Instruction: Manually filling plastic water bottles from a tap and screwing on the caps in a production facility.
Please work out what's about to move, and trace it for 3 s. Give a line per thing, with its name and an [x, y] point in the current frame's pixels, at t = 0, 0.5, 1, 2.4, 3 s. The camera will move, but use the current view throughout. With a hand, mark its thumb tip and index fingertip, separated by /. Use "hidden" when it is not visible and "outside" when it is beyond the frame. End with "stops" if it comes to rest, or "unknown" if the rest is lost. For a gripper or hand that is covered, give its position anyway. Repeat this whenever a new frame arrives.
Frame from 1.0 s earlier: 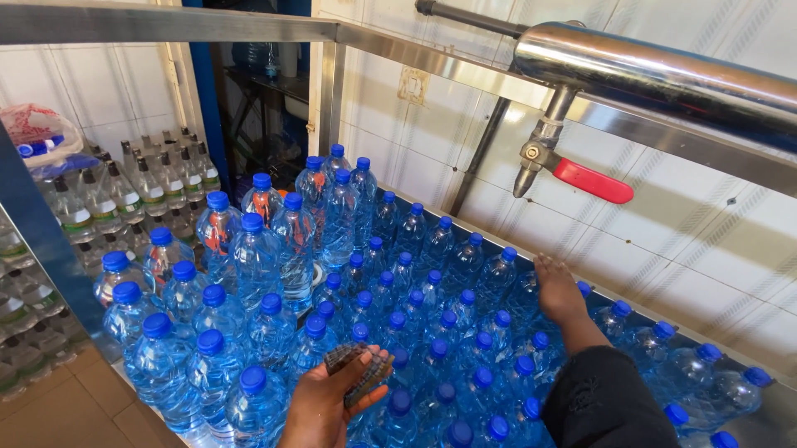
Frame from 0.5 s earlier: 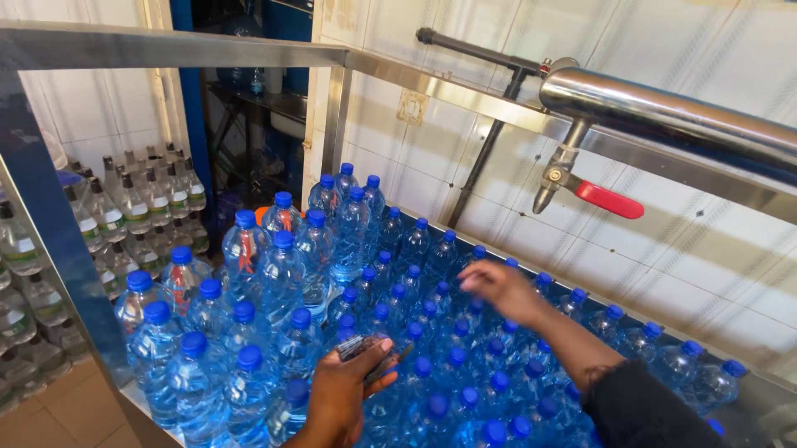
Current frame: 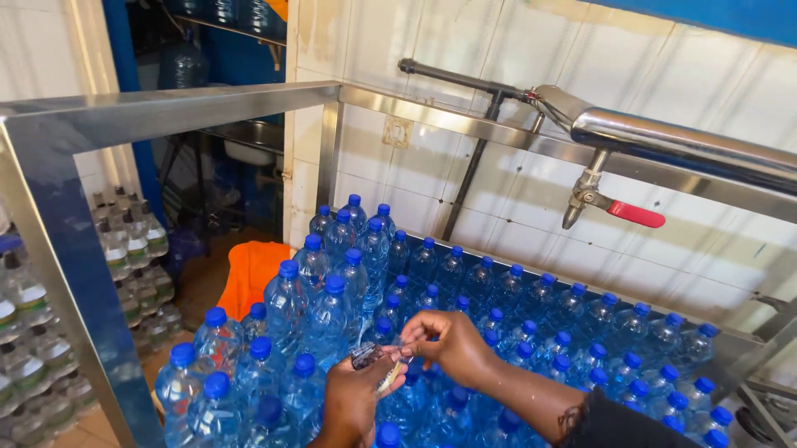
bundle of plastic cap seals: [377, 365] [383, 353] [391, 360] [391, 338] [379, 359]
clear plastic cap seal: [401, 347] [487, 265] [512, 269] hidden hidden
clear plastic cap seal: hidden hidden hidden [417, 329] [489, 260]
left hand: [397, 353]/[395, 353] [405, 345]/[406, 352] [394, 340]/[400, 342] [408, 332]/[412, 333] [379, 336]/[391, 340]
right hand: [401, 345]/[404, 348] [497, 270]/[491, 268] [513, 263]/[514, 262] [420, 324]/[422, 324] [488, 258]/[485, 254]

